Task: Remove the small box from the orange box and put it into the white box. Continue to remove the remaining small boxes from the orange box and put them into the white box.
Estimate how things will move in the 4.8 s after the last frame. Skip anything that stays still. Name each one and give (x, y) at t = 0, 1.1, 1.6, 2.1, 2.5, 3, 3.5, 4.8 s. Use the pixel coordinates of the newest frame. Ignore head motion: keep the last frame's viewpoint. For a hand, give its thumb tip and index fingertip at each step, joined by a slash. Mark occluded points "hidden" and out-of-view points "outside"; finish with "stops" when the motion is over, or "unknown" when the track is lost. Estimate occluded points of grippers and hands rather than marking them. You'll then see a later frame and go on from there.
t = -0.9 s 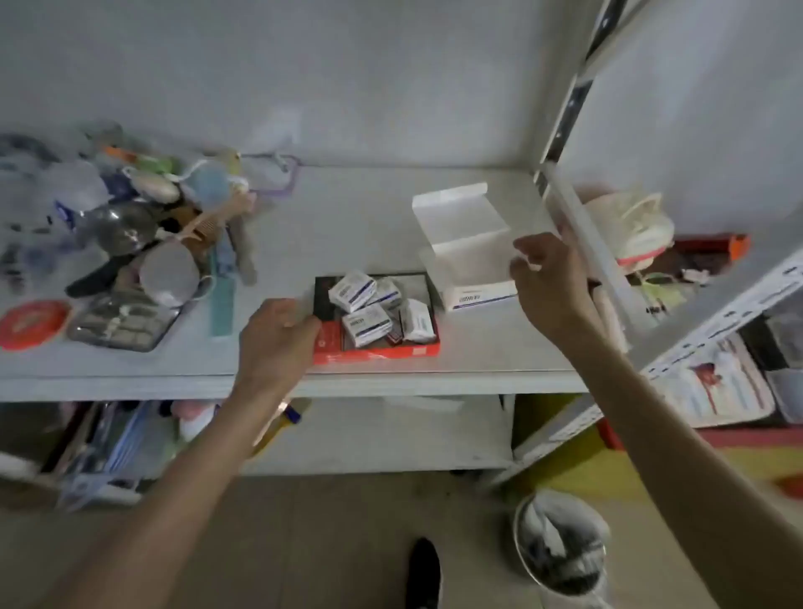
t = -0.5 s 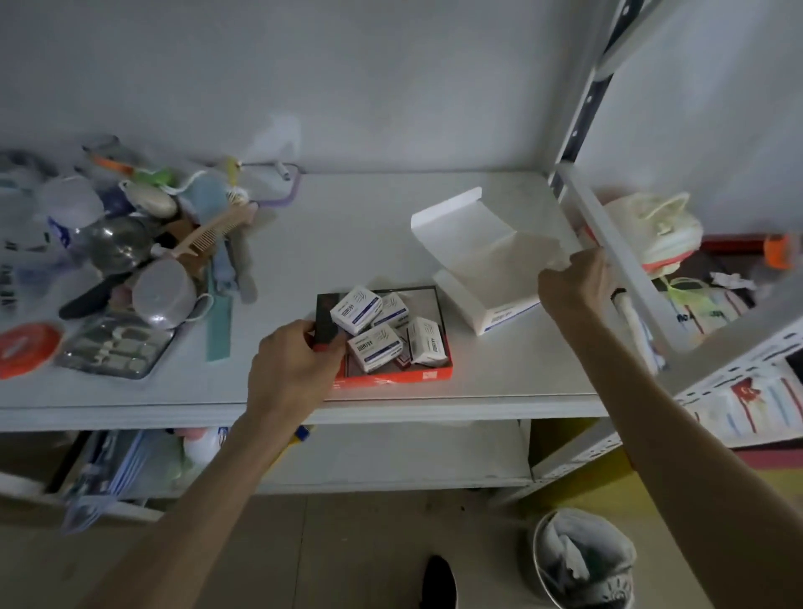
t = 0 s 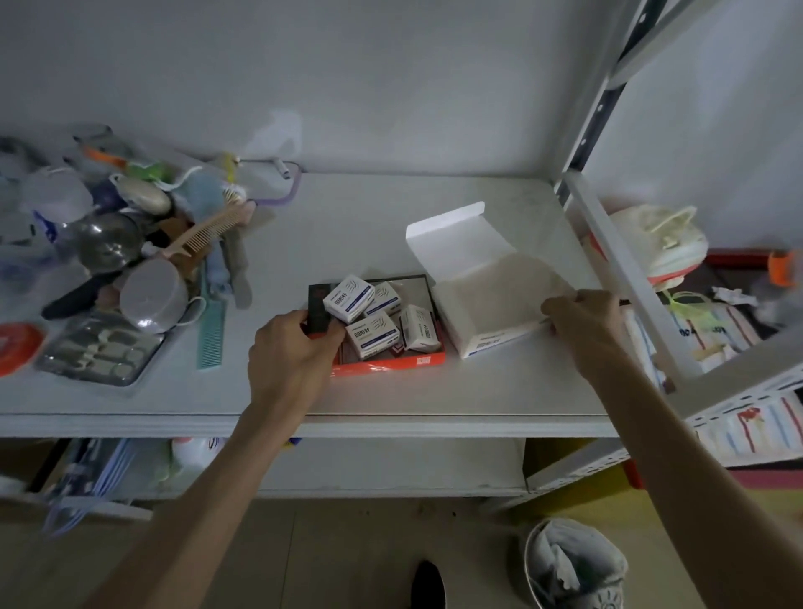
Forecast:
small white and blue box: (349, 298) (347, 285) (367, 249) (478, 316) (480, 341) (478, 348) hidden (478, 346)
small white and blue box: (373, 334) (365, 331) (443, 283) (515, 340) (522, 342) (514, 348) hidden (514, 346)
left hand: (343, 310)/(330, 323) (355, 298)/(350, 280) (364, 255)/(361, 230) (478, 321)/(478, 298) (480, 332)/(470, 320) (496, 371)/(482, 322) (355, 320)/(353, 299) (440, 329)/(423, 334)
right hand: (553, 312)/(558, 320) (373, 340)/(359, 319) (434, 302)/(433, 270) (510, 356)/(494, 326) (532, 353)/(511, 324) (526, 337)/(502, 331) (396, 295)/(371, 287) (394, 303)/(386, 294)

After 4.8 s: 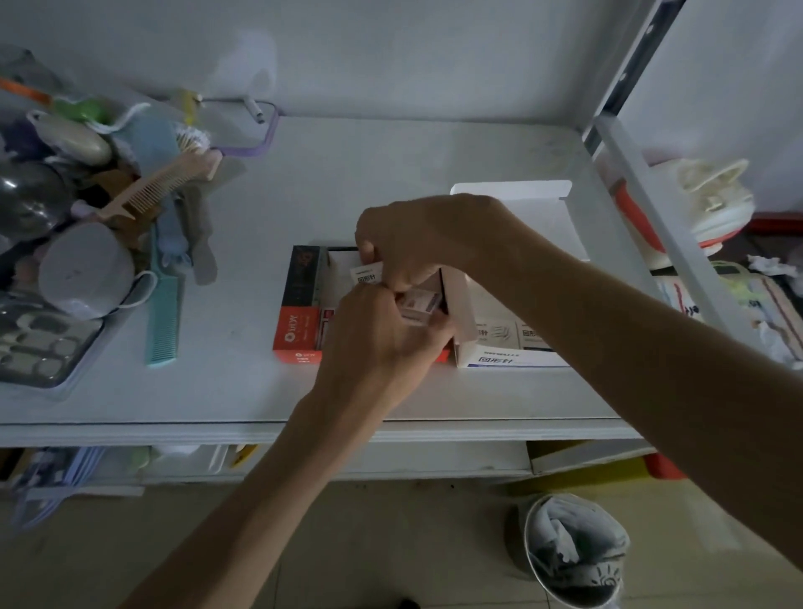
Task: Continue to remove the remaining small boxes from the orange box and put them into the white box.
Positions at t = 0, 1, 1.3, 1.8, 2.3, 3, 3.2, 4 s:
white cardboard box with lid: (514, 301) (514, 301) (514, 301) (514, 301) (514, 301) (514, 301) (524, 287) (519, 290)
orange and black tray box: (339, 305) (339, 305) (339, 305) (339, 305) (347, 298) (343, 298) (354, 303) (376, 312)
small white and blue box: (369, 274) (579, 289) (566, 297) (533, 297) stops
small white and blue box: (420, 303) (519, 291) (523, 294) (498, 296) (494, 296) stops
small red and white box: (379, 317) (379, 317) (379, 317) (379, 317) (381, 326) (365, 331) stops
left hand: (453, 316)/(431, 321) (505, 305)/(516, 261) (504, 285)/(502, 270) (479, 270)/(501, 254) (344, 379)/(345, 295) (346, 316)/(310, 254) (345, 321)/(306, 256) (327, 332)/(301, 266)
right hand: (394, 281)/(383, 268) (584, 321)/(566, 273) (567, 321)/(553, 295) (567, 292)/(540, 291) (402, 330)/(355, 304) (644, 234)/(659, 191) (593, 284)/(590, 320) (571, 289)/(569, 302)

